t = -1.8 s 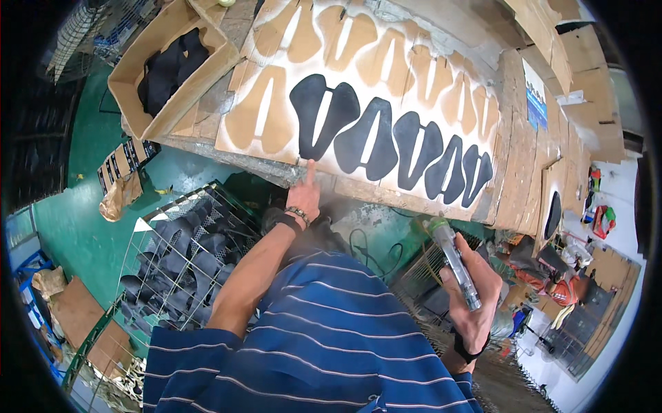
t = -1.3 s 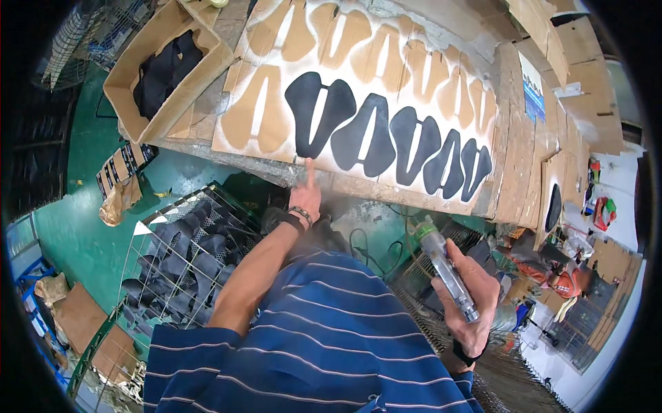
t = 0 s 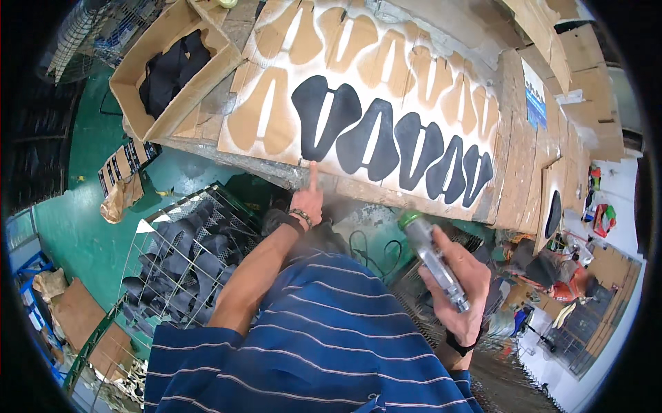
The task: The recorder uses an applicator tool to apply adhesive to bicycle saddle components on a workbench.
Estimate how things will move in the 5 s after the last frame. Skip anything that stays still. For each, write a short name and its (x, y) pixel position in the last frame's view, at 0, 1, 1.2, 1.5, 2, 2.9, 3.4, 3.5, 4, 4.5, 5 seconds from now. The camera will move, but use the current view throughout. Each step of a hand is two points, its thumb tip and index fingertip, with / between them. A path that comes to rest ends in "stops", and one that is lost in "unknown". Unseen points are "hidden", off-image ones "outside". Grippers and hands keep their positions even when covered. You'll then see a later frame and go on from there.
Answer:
metal spray gun with green nozzle: (431, 258) (442, 277) (434, 287) (438, 293) (433, 284) (439, 287) (439, 290) (433, 297) (451, 279) (451, 282) (452, 275)
left hand: (313, 211)/(316, 195) (316, 211)/(315, 199) (315, 211)/(314, 196) (318, 213)/(314, 194) (320, 201)/(315, 195) (251, 175)/(262, 184) (263, 216)/(263, 218) stops
right hand: (428, 272)/(435, 230) (436, 298)/(451, 254) (428, 304)/(440, 268) (432, 307)/(446, 273) (422, 296)/(439, 260) (430, 301)/(445, 264) (433, 305)/(444, 268) (433, 316)/(438, 273) (441, 295)/(458, 259) (440, 303)/(455, 264) (440, 286)/(459, 253)

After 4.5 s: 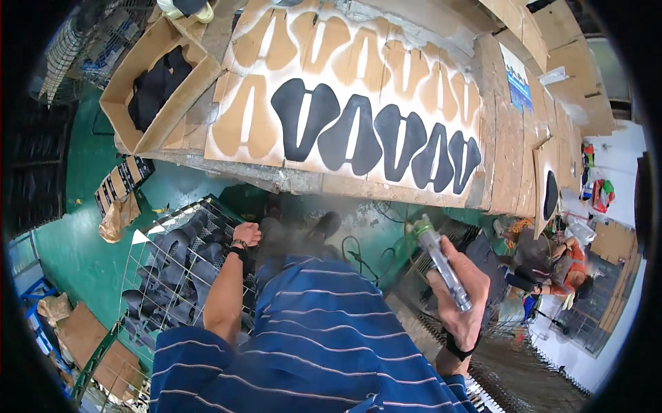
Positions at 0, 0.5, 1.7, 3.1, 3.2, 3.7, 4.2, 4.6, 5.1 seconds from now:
metal spray gun with green nozzle: (441, 261) (440, 253) (412, 255) (430, 258) (424, 264) (449, 257) (446, 276) (445, 271) (425, 263)
right hand: (432, 285)/(442, 241) (429, 266)/(444, 229) (409, 272)/(412, 229) (421, 274)/(429, 233) (420, 279)/(424, 240) (437, 270)/(452, 235) (436, 287)/(447, 252) (435, 288)/(448, 252) (416, 277)/(429, 237)

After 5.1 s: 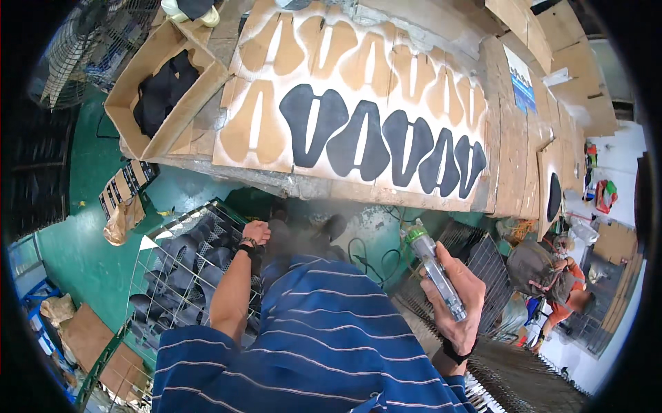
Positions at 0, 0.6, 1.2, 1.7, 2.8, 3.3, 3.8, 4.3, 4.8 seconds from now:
metal spray gun with green nozzle: (434, 271) (438, 276) (454, 281) (427, 254) (358, 207) (357, 207) (354, 206) stops
black slotted saddle cover piece: hidden hidden hidden hidden (179, 82) (129, 73) (231, 92) (257, 150) (254, 150)
left hand: (267, 223)/(268, 225) (261, 218)/(262, 219) (263, 232)/(267, 230) (217, 147)/(218, 142) (187, 99)/(184, 101) (116, 82)/(125, 79) (220, 97)/(219, 95) (253, 137)/(250, 126) (259, 132)/(254, 122)
right hand: (426, 284)/(438, 246) (427, 297)/(437, 255) (452, 297)/(457, 262) (421, 267)/(429, 241) (358, 211)/(355, 203) stops

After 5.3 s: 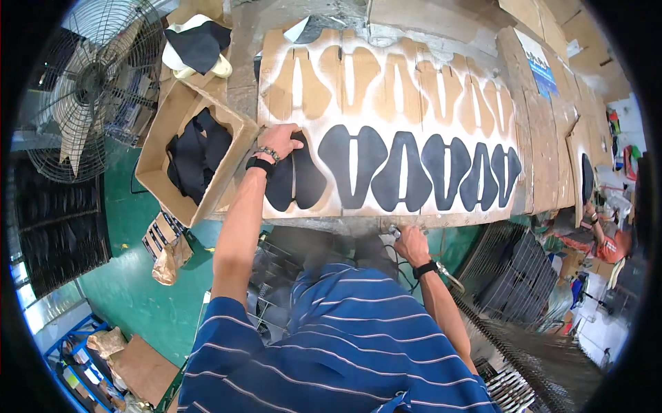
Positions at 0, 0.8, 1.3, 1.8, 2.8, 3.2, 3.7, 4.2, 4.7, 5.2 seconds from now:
open cardboard box of black pieces: (197, 151) (197, 151) (197, 151) (197, 151) (197, 151) (197, 151) (197, 151) (197, 151) (197, 151) (176, 153)
left hand: (299, 146)/(295, 131) (311, 193)/(313, 187) (320, 199)/(321, 192) (296, 142)/(286, 134) (280, 189)/(267, 184) (278, 170)/(272, 162) (294, 135)/(291, 134) (295, 132)/(293, 128) (226, 168)/(208, 153) (204, 149)/(196, 154)

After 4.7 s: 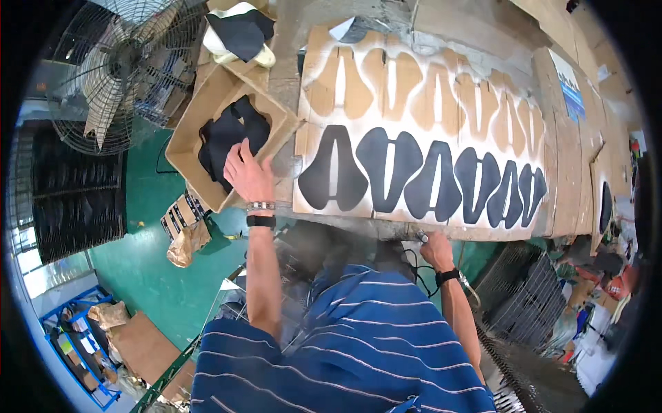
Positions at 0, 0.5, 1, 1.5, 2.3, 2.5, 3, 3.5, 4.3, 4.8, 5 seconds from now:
metal spray gun with green nozzle: (425, 239) (426, 238) (429, 235) (424, 231) (435, 221) (436, 220) (435, 225) (435, 226) (446, 260) (453, 327) (446, 343)
open cardboard box of black pieces: (232, 137) (213, 136) stops
wire rack cart with dark saddle parts: (269, 297) (269, 297) (269, 297) (269, 297) (269, 297) (264, 341) (259, 337) (257, 344) stops
left hand: (264, 158)/(247, 141) (242, 136)/(233, 140) (353, 215)/(343, 189) (350, 223)/(340, 193) (239, 244)/(224, 244) (230, 264)/(230, 269) (221, 272)/(222, 276) (218, 280)/(219, 283) (285, 236)/(269, 225) (360, 222)/(347, 197) (359, 223)/(347, 197)
right hand: (427, 245)/(426, 240) (426, 242)/(427, 241) (429, 238)/(431, 237) (429, 238)/(431, 235) (436, 229)/(441, 225) (437, 227)/(442, 225) (432, 235)/(440, 226) (433, 233)/(438, 224) (445, 270)/(446, 249) (450, 338)/(452, 306) (451, 356)/(448, 320)

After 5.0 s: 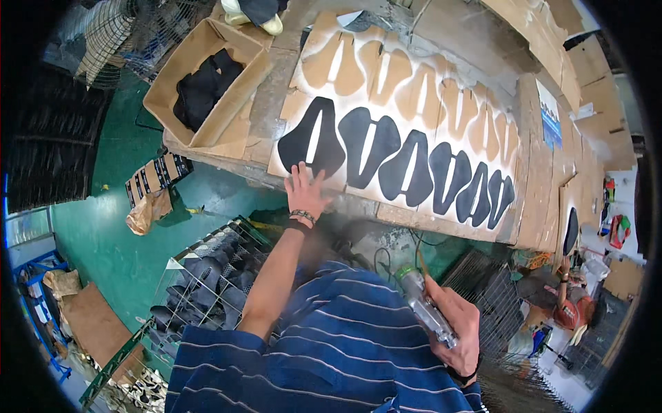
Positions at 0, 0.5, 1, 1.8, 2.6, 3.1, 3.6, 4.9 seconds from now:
metal spray gun with green nozzle: (425, 305) (440, 285) (438, 280) (453, 282) (450, 282) (430, 287) (444, 292) (432, 286)
left hand: (329, 198)/(321, 170) (328, 199)/(321, 171) (327, 199)/(321, 170) (326, 193)/(318, 170) (353, 211)/(341, 198) stops
right hand: (429, 323)/(429, 275) (439, 302)/(444, 255) (438, 303)/(441, 250) (448, 295)/(457, 257) (444, 301)/(447, 258) (425, 303)/(424, 260) (452, 314)/(442, 264) (435, 300)/(432, 258)

